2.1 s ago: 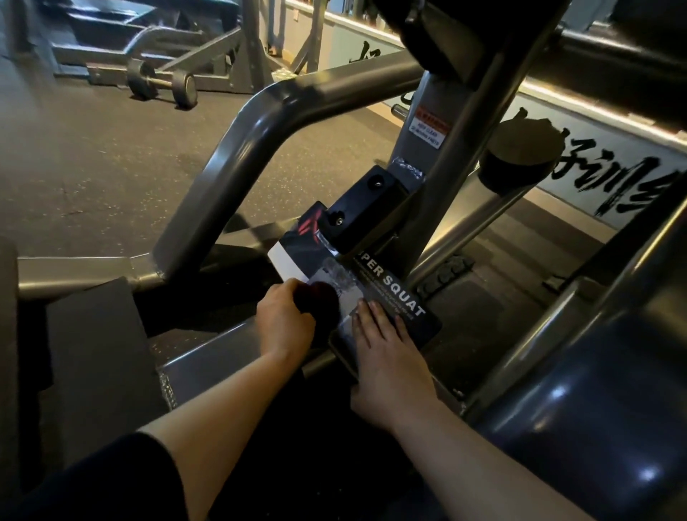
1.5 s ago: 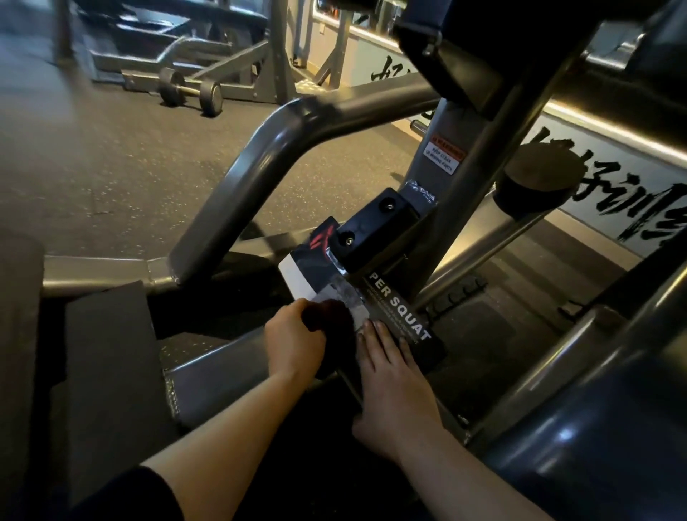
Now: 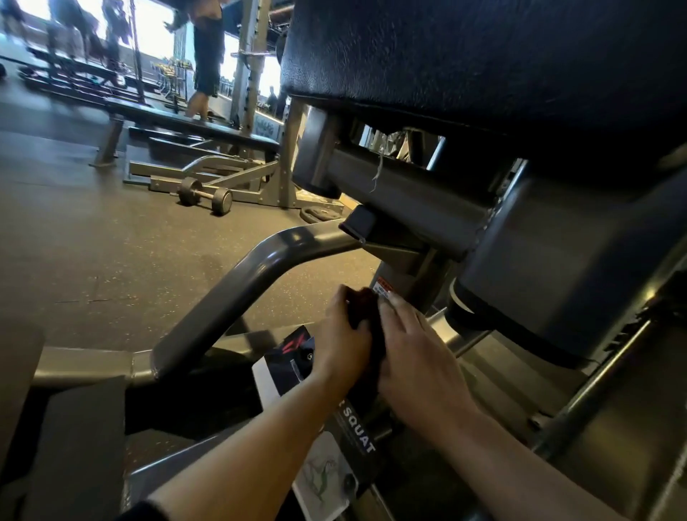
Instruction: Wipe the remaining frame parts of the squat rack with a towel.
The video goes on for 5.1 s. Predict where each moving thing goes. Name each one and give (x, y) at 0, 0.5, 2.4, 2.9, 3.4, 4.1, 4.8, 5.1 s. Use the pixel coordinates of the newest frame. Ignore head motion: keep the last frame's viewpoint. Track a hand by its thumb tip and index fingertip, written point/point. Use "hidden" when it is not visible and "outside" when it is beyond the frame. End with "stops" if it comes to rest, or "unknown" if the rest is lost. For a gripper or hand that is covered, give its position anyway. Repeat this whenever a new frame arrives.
dark red towel: (363, 320) (483, 202) hidden (328, 212) (360, 376) (365, 319) (458, 420) (622, 450)
left hand: (367, 316)/(366, 291) (466, 203)/(478, 164) unknown
right hand: (373, 345)/(376, 281) (480, 286)/(493, 274) unknown

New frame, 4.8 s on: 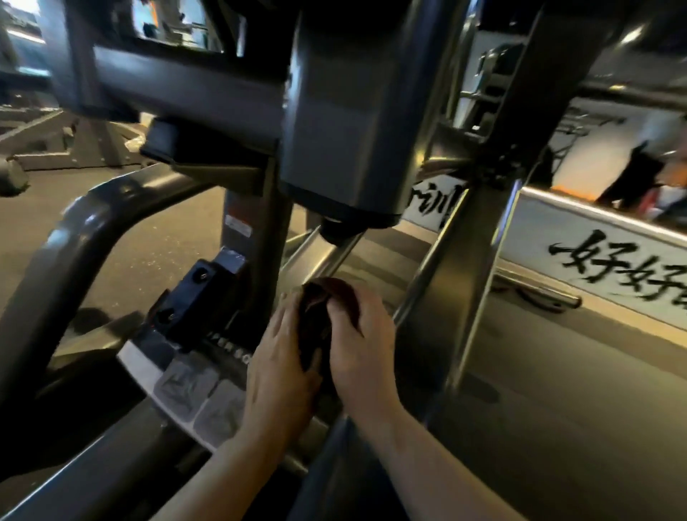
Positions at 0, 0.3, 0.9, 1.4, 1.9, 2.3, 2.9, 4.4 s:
dark red towel: (320, 316) (436, 285) (446, 95) (457, 80) outside outside outside outside
left hand: (329, 336)/(309, 279) (426, 332)/(410, 265) (413, 166)/(370, 51) (386, 207)/(381, 53) outside outside outside outside
right hand: (328, 294)/(317, 277) (453, 273)/(451, 252) outside/(409, 12) (474, 18)/outside outside outside outside outside

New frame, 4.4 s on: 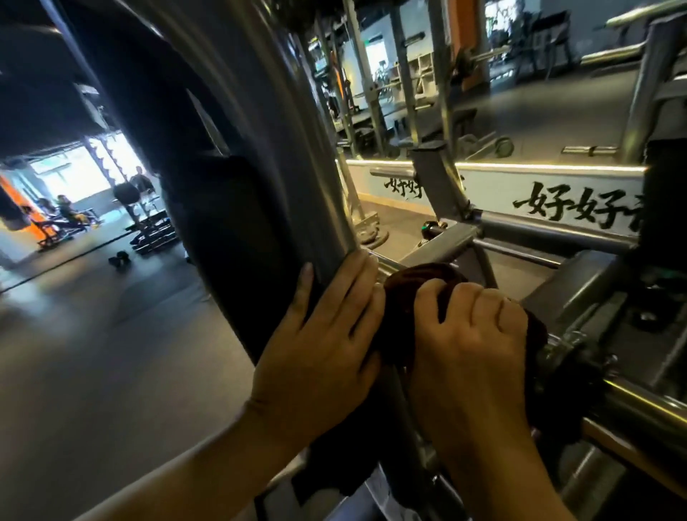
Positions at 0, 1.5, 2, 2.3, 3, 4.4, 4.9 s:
dark red towel: (440, 306) (393, 299) (377, 285) (367, 246) (225, 161) hidden hidden
left hand: (380, 329)/(371, 275) (349, 255)/(319, 164) (346, 266)/(321, 165) (356, 262)/(339, 152) (236, 154)/outside unknown
right hand: (423, 324)/(462, 302) (344, 248)/(336, 262) (377, 278)/(343, 266) (370, 242)/(339, 215) (250, 215)/(199, 40) unknown

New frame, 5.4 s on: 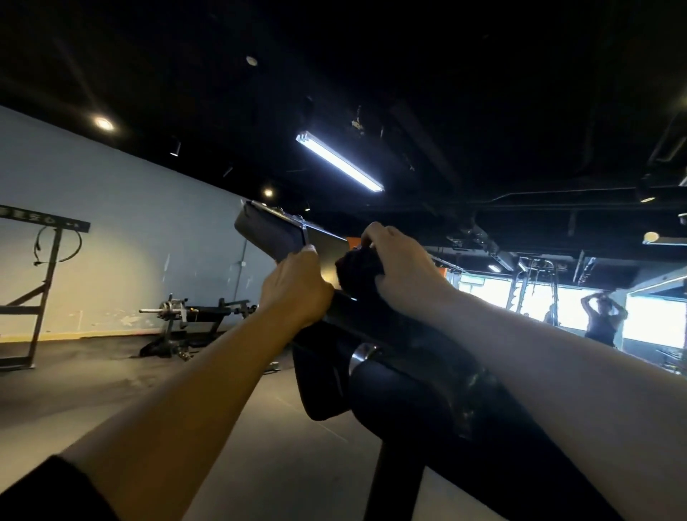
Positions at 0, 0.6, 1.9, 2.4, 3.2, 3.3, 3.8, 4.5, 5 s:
dark red towel: (360, 274) (352, 293) (340, 250) (339, 263) hidden hidden hidden hidden hidden
left hand: (322, 282)/(315, 245) (327, 289)/(326, 246) (318, 264)/(292, 216) (317, 268)/(298, 221) unknown
right hand: (377, 273)/(364, 250) (360, 280)/(366, 284) (339, 244)/(337, 247) (351, 266)/(325, 255) unknown

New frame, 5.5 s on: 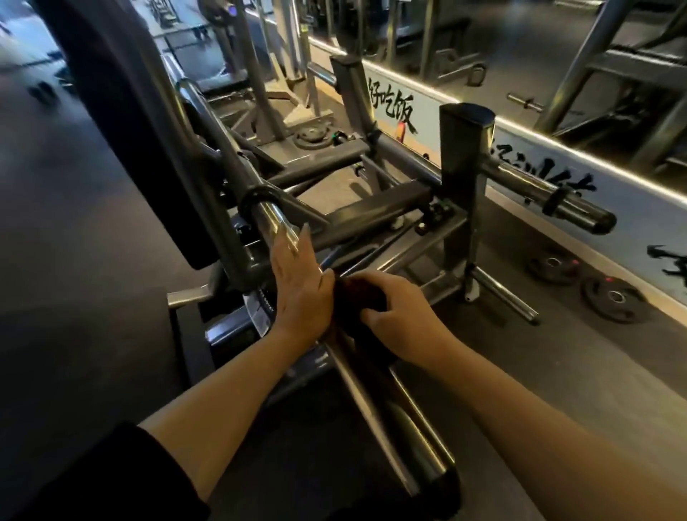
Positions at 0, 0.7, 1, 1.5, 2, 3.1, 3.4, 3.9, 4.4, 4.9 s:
dark red towel: (360, 312) (372, 280) (360, 233) (302, 171) (250, 159) (295, 186) (327, 212) (331, 212) (309, 236) (322, 226)
left hand: (334, 269)/(310, 225) (323, 263)/(295, 244) (317, 250)/(304, 251) (283, 174)/(247, 153) (239, 154)/(228, 174) (297, 205)/(284, 181) (314, 226)/(298, 201) (319, 219)/(303, 205) (304, 236)/(292, 238) (324, 222)/(320, 220)
right hand: (354, 309)/(337, 278) (368, 273)/(346, 241) (349, 224)/(342, 204) (299, 179)/(293, 154) (253, 164)/(242, 151) (304, 196)/(286, 182) (343, 220)/(324, 214) (344, 221)/(327, 214) (320, 204)/(312, 207) (320, 218)/(304, 212)

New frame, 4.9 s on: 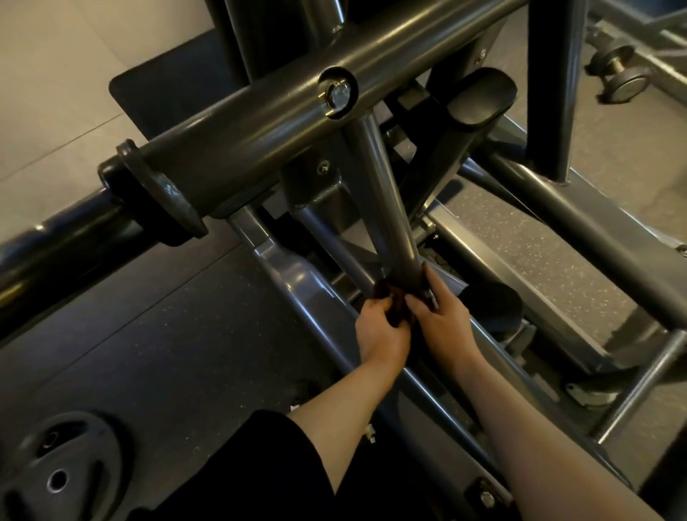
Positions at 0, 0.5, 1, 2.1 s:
dark red towel: (394, 303) (443, 302) (398, 211) (316, 210)
left hand: (403, 305)/(407, 296) (406, 255)/(371, 238) (415, 239)/(374, 209) (321, 227)/(306, 188)
right hand: (409, 295)/(421, 260) (461, 298)/(458, 269) (406, 218)/(385, 234) (383, 255)/(413, 229)

